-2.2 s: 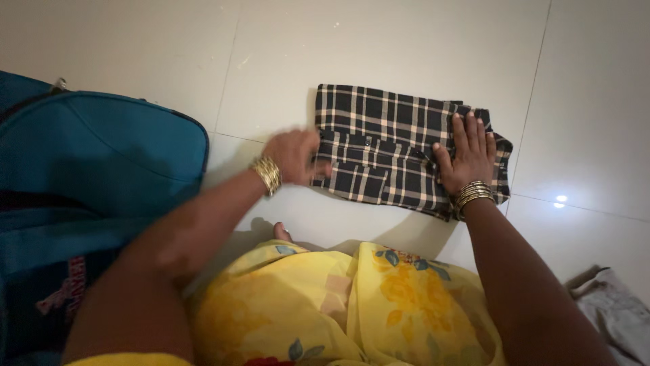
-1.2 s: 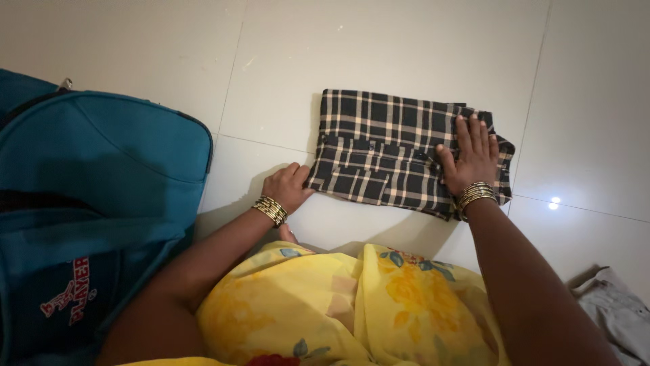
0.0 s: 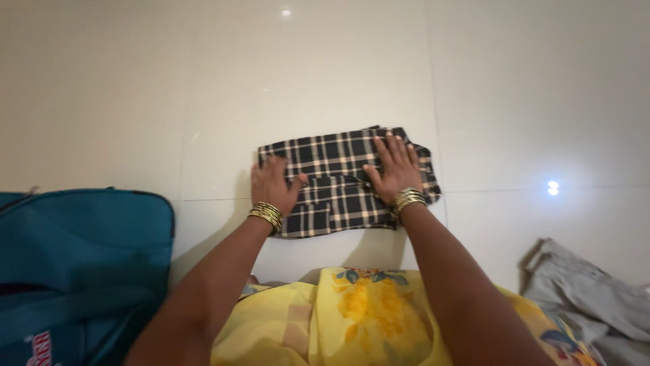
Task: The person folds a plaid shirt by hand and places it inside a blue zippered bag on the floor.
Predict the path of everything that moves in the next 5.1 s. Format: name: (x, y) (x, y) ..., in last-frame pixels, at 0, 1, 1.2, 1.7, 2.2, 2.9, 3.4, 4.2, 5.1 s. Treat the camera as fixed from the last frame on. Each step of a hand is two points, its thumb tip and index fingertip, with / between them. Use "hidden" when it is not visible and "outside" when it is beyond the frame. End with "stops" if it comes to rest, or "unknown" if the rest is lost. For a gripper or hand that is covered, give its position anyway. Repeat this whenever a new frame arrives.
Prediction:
black plaid shirt: (343, 183) (327, 179) (328, 174) (326, 171) (325, 168) (326, 172) (326, 171) (336, 207) (383, 199)
left hand: (309, 181)/(284, 158) (305, 172)/(270, 145) (305, 170)/(271, 142) (305, 165)/(270, 141) (304, 163)/(267, 139) (304, 167)/(268, 146) (305, 168)/(269, 147) (318, 208)/(274, 196) (355, 200)/(335, 179)
right hand: (367, 166)/(379, 139) (345, 155)/(365, 125) (293, 205)/(297, 171) (346, 217)/(346, 182) (356, 190)/(359, 161) (372, 170)/(368, 166) (393, 151)/(386, 149) (407, 151)/(419, 141) (404, 198)/(407, 193)

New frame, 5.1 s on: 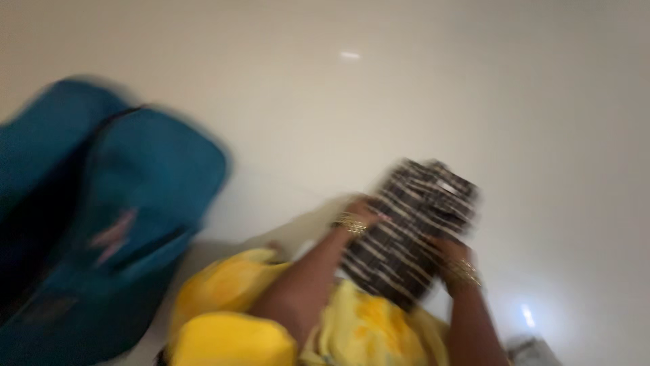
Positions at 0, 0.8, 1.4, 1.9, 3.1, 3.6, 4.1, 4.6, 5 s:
black plaid shirt: (409, 232) (418, 204) (428, 197) outside (192, 196) (219, 160) (239, 179) (254, 175) (213, 172)
blue zippered bag: (91, 224) (91, 224) (91, 224) (147, 188) (124, 184) (194, 178) stops
left hand: (387, 222)/(374, 200) (424, 237)/(417, 196) (179, 150)/(164, 163) (173, 224)/(97, 161) (208, 289)/(205, 278) (217, 203)/(222, 206) (219, 142)/(207, 134) (234, 163)/(222, 131) (240, 203)/(236, 173)
right hand: (431, 237)/(431, 236) (405, 203)/(424, 207) (431, 195)/(439, 202) (339, 31)/outside (171, 171)/(159, 161) (241, 203)/(232, 195) (265, 194)/(260, 190) (273, 143)/(280, 111) (255, 125)/(245, 112)

